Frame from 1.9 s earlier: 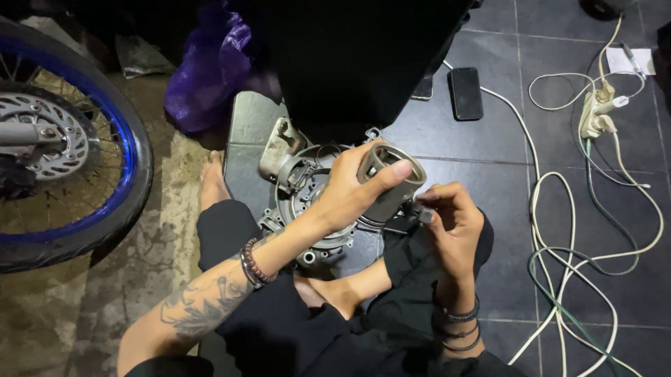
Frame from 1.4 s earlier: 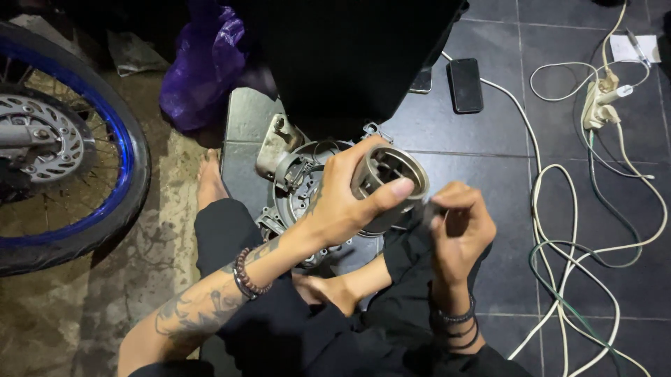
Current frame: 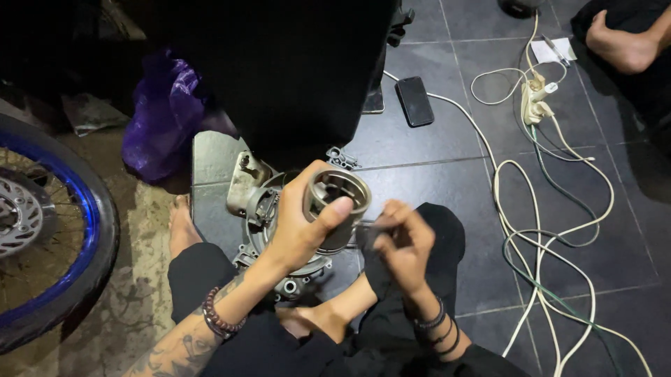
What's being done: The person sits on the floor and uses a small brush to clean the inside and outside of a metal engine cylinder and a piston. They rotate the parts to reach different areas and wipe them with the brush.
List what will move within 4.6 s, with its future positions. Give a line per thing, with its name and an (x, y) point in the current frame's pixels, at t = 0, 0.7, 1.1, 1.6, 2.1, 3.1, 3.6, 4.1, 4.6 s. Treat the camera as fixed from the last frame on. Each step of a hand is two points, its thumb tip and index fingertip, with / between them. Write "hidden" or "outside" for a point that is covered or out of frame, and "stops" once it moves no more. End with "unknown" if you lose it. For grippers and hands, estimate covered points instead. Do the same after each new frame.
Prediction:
silver metal piston: (337, 209) (336, 199) (346, 202) (350, 205) (360, 218) (356, 225) (343, 217) (320, 199) (321, 198)
small black brush: (377, 230) (383, 232) (387, 232) hidden hidden (401, 256) (399, 257) (380, 259) (370, 247)
left hand: (359, 211)/(355, 189) (360, 177)/(362, 173) (360, 182)/(369, 178) (372, 195)/(382, 189) (385, 207)/(383, 204) (358, 202)/(372, 196) (342, 187)/(356, 182) (322, 181)/(339, 166) (319, 173)/(341, 162)
right hand: (373, 241)/(377, 225) (384, 227)/(393, 225) (379, 239)/(389, 233) (401, 251)/(390, 226) (390, 248)/(391, 251) (381, 259)/(386, 250) (388, 265)/(389, 256) (386, 268)/(390, 260) (377, 256)/(380, 249)

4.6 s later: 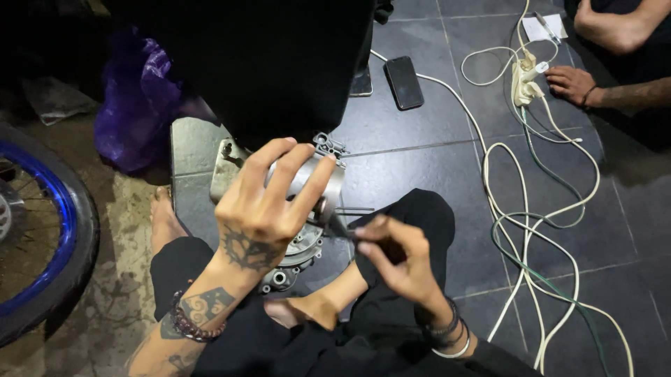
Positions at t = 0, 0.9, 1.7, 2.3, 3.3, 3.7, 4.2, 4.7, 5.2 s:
silver metal piston: (305, 188) (322, 191) (328, 218) (337, 225) (323, 215) (337, 228) (327, 228) (327, 237) (331, 246)
small black brush: (359, 237) (387, 208) (396, 237) (391, 240) (379, 232) hidden hidden hidden hidden
left hand: (303, 162)/(326, 150) (324, 180)/(340, 160) (352, 253)/(338, 188) (349, 222)/(334, 194) (342, 208)/(330, 191) (356, 224)/(343, 206) (348, 222)/(335, 204) (346, 238)/(340, 218) (347, 247)/(342, 227)
right hand: (366, 245)/(369, 238) (385, 218)/(386, 212) (380, 235)/(384, 228) (370, 242)/(374, 231) (360, 228)/(365, 223) (356, 235)/(364, 238) (361, 235)/(367, 238) (361, 242)/(362, 250) (351, 247)/(350, 231)

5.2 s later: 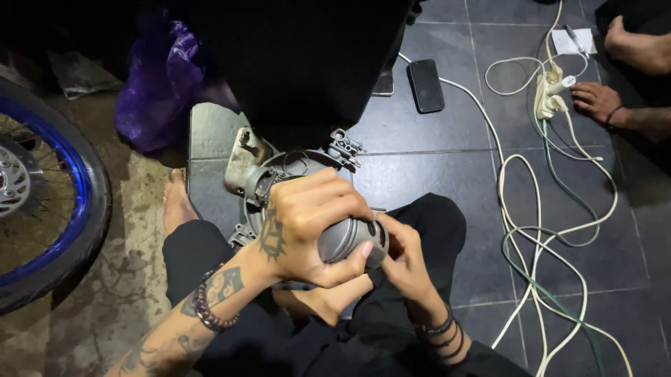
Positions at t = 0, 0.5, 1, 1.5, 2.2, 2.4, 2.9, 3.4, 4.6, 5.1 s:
silver metal piston: (353, 240) (345, 243) (343, 246) (344, 243) (328, 229) (324, 226) (329, 233) (332, 235) (335, 239) (330, 235)
small black brush: hidden hidden hidden hidden (363, 266) (375, 251) hidden hidden hidden hidden
left hand: (370, 242)/(365, 221) (362, 246)/(362, 219) (356, 254)/(360, 221) (351, 249)/(358, 218) (321, 229)/(339, 195) (314, 229)/(334, 194) (317, 232)/(335, 198) (328, 241)/(342, 208) (332, 244)/(345, 209) (326, 240)/(343, 208)
right hand: (363, 244)/(363, 227) (364, 255)/(361, 240) (371, 260)/(358, 241) (368, 255)/(356, 235) (372, 268)/(366, 271) (386, 261)/(383, 259) (359, 268)/(357, 262) (370, 259)/(371, 260) stops

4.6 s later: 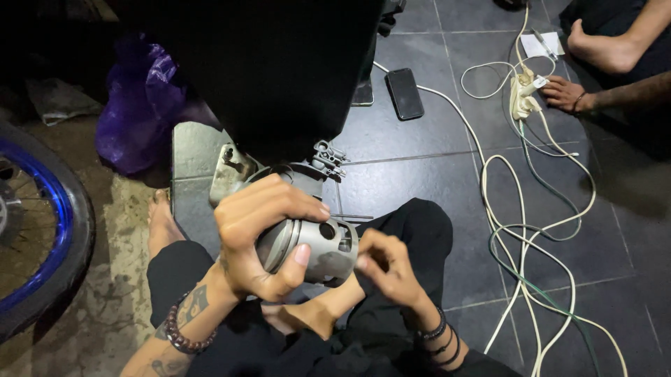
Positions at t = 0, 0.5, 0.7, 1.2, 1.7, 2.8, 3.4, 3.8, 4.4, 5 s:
left hand: (308, 254)/(320, 219) (302, 251)/(318, 218) (305, 256)/(320, 221) (300, 245)/(316, 212) (303, 243)/(317, 210) (301, 241)/(318, 210) (302, 248)/(318, 216) (305, 253)/(320, 219) (304, 252)/(321, 220) (316, 245)/(327, 223)

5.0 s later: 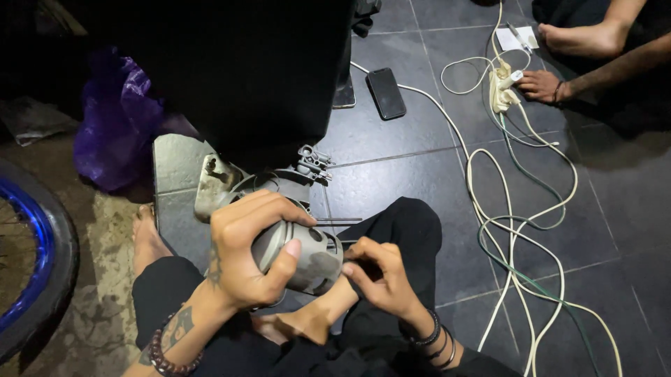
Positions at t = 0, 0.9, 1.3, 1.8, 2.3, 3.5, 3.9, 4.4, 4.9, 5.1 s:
silver metal piston: (300, 257) (312, 257) (316, 254) (248, 212) (275, 204) (252, 201) (252, 197) (258, 123) (253, 188) (253, 202)
small black brush: hidden hidden hidden (353, 243) (332, 250) (287, 236) (284, 234) (292, 190) (287, 235) (284, 241)
left hand: (297, 251)/(307, 228) (313, 248)/(314, 229) (312, 237)/(312, 221) (234, 178)/(277, 177) (269, 187)/(272, 162) (248, 157)/(248, 163) (241, 158)/(243, 164) (254, 112)/(258, 93) (241, 173)/(241, 160) (253, 187)/(237, 176)
right hand: (343, 269)/(347, 266) (331, 268)/(342, 267) (334, 265)/(338, 260) (360, 248)/(356, 251) (339, 261)/(329, 249) (287, 244)/(282, 256) (287, 242)/(273, 247) (299, 209)/(292, 175) (298, 248)/(282, 225) (291, 253)/(277, 236)

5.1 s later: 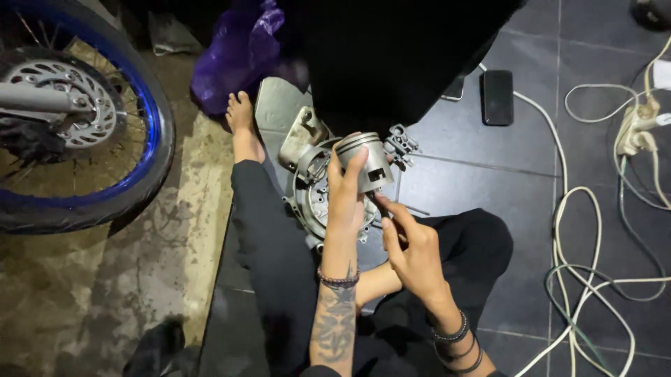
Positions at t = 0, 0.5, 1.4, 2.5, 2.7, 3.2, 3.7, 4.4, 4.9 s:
silver metal piston: (365, 162) (363, 180) (356, 189) (362, 187) (355, 194) (358, 193) (362, 197) (377, 207) (385, 208)
small black brush: (382, 208) (380, 225) (380, 234) (397, 233) (389, 245) (395, 243) (399, 248) (408, 255) (422, 252)
left hand: (373, 148)/(357, 132) (362, 165)/(355, 149) (354, 170)/(335, 157) (355, 176)/(343, 163) (337, 180)/(338, 161) (346, 182)/(347, 161) (349, 184)/(349, 167) (363, 189)/(370, 172) (380, 193)/(374, 171)
right hand: (385, 222)/(377, 202) (380, 234)/(376, 215) (375, 240)/(370, 223) (395, 247)/(393, 229) (394, 259)/(390, 245) (403, 259)/(399, 247) (410, 263)/(404, 245) (398, 256)/(392, 245) (402, 246)/(398, 241)

